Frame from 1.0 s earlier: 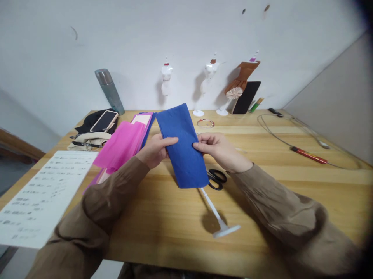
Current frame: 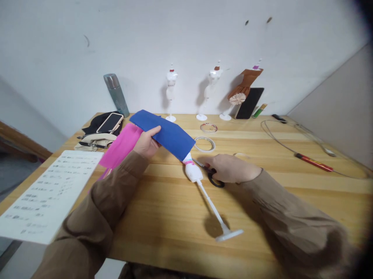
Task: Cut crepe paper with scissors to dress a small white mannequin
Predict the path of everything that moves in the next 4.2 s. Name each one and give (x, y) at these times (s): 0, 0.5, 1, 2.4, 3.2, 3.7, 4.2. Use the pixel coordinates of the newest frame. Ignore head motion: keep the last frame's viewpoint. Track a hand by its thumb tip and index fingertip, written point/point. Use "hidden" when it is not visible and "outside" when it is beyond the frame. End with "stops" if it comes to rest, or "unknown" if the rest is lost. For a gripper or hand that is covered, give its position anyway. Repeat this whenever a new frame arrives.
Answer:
blue crepe paper: (164, 133) (157, 123) (157, 124) (176, 129) (175, 170) (165, 156) (167, 153)
black-handled scissors: (210, 172) (204, 160) (205, 161) (220, 137) (213, 132) (221, 139) (223, 140)
left hand: (162, 126)/(165, 119) (152, 119)/(151, 111) (153, 119)/(150, 110) (180, 135)/(177, 125) (196, 151)/(196, 150) (177, 139)/(178, 131) (180, 141)/(178, 129)
right hand: (218, 174)/(207, 170) (211, 168)/(209, 166) (211, 163)/(207, 161) (209, 138)/(212, 130) (204, 147)/(200, 129) (217, 154)/(208, 141) (224, 149)/(211, 138)

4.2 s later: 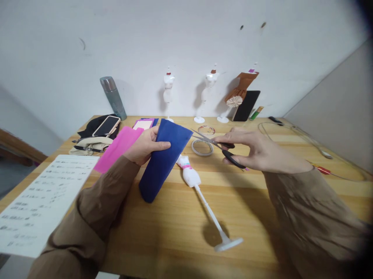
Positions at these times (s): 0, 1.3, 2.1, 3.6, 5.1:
black-handled scissors: (219, 146) (220, 151) (221, 152) (220, 152) (222, 154)
left hand: (176, 146)/(175, 134) (175, 147)/(176, 134) (178, 152)/(178, 138) stops
right hand: (222, 154)/(209, 142) (223, 158)/(207, 148) (223, 162)/(206, 149) (223, 162)/(207, 153) (227, 169)/(210, 155)

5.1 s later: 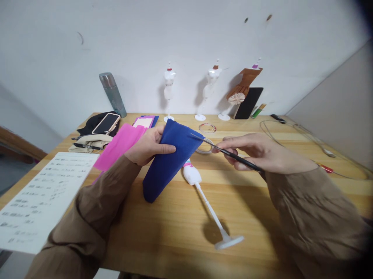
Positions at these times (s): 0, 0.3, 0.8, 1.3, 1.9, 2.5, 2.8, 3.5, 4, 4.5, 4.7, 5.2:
blue crepe paper: (168, 158) (168, 158) (168, 159) (168, 158) (170, 160) (170, 160) (168, 160) (170, 162) (172, 174) (172, 175) (171, 172) (172, 171)
left hand: (181, 151)/(180, 135) (181, 152)/(180, 136) (181, 152)/(181, 135) (181, 151)/(180, 135) (183, 153)/(183, 138) (182, 153)/(183, 137) (182, 151)/(181, 136) (184, 149)/(187, 138) (184, 152)/(194, 150) (188, 153)/(189, 135) (188, 154)/(187, 145) (188, 151)/(186, 143)
right hand: (229, 166)/(211, 153) (230, 167)/(212, 152) (229, 167)/(212, 152) (230, 167)/(213, 154) (234, 168)/(213, 157) (228, 167)/(212, 156) (226, 165)/(212, 153) (231, 166)/(213, 157) (238, 171)/(214, 158) (234, 169)/(213, 159) stops

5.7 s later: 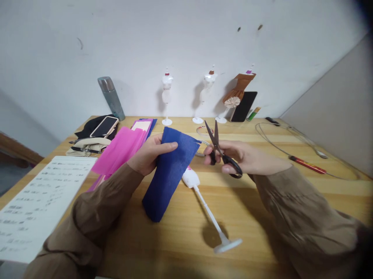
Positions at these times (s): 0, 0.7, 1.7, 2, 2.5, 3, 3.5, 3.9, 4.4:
black-handled scissors: (219, 150) (220, 149) (220, 155) (219, 153) (220, 156) stops
left hand: (182, 145)/(184, 144) (181, 142)/(178, 139) (190, 148)/(181, 145) (189, 151)/(183, 147) (188, 148)/(181, 143) (190, 152)/(186, 146) stops
right hand: (216, 170)/(204, 156) (220, 157)/(205, 152) (222, 165)/(203, 156) (219, 162)/(202, 154) (225, 163)/(203, 158) (222, 165)/(202, 159) stops

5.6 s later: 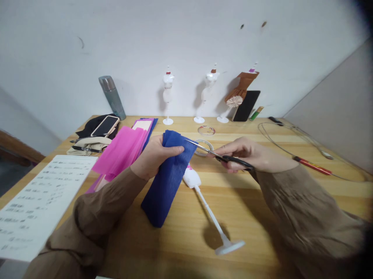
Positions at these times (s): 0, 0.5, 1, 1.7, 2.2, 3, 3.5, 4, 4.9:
blue crepe paper: (168, 177) (168, 177) (170, 179) (169, 178) (169, 178) (168, 178) (168, 178) (156, 139) (157, 162)
black-handled scissors: (219, 157) (219, 157) (220, 158) (216, 157) (218, 157) (215, 158) (218, 159) (212, 148) (197, 148)
left hand: (191, 149)/(188, 146) (191, 149)/(188, 145) (194, 151)/(188, 148) (192, 151)/(187, 147) (193, 151)/(188, 149) (193, 151)/(187, 147) (192, 149)/(186, 147) (162, 123)/(159, 123) (191, 160)/(192, 154)
right hand: (223, 166)/(204, 159) (223, 167)/(205, 160) (229, 163)/(206, 159) (223, 166)/(203, 160) (225, 165)/(204, 160) (222, 166)/(203, 160) (226, 168)/(205, 162) (216, 158)/(198, 150) (191, 162)/(188, 138)

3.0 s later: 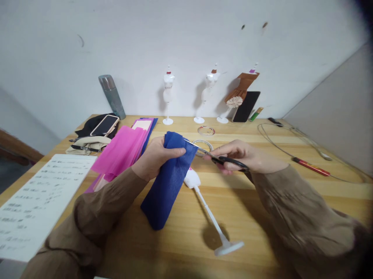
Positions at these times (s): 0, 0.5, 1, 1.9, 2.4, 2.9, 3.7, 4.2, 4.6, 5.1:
blue crepe paper: (168, 178) (167, 178) (156, 139) (157, 162) (161, 162) (175, 170) (179, 168) (155, 157) (154, 160) (160, 167)
black-handled scissors: (215, 158) (218, 160) (212, 149) (196, 148) (201, 146) (203, 148) (205, 143) (221, 140) (221, 153) (214, 164)
left hand: (193, 152)/(187, 147) (192, 149)/(186, 147) (162, 123)/(159, 123) (191, 161)/(191, 154) (191, 169)/(192, 144) (189, 168)/(184, 143) (190, 164)/(186, 160) (174, 149)/(169, 149) (174, 154)/(176, 150) (178, 161)/(181, 159)
right hand: (221, 167)/(203, 161) (226, 169)/(205, 163) (216, 158)/(198, 150) (191, 162)/(188, 138) (192, 161)/(191, 135) (197, 165)/(188, 141) (207, 154)/(194, 143) (227, 153)/(208, 139) (226, 166)/(209, 151) (216, 176)/(201, 163)

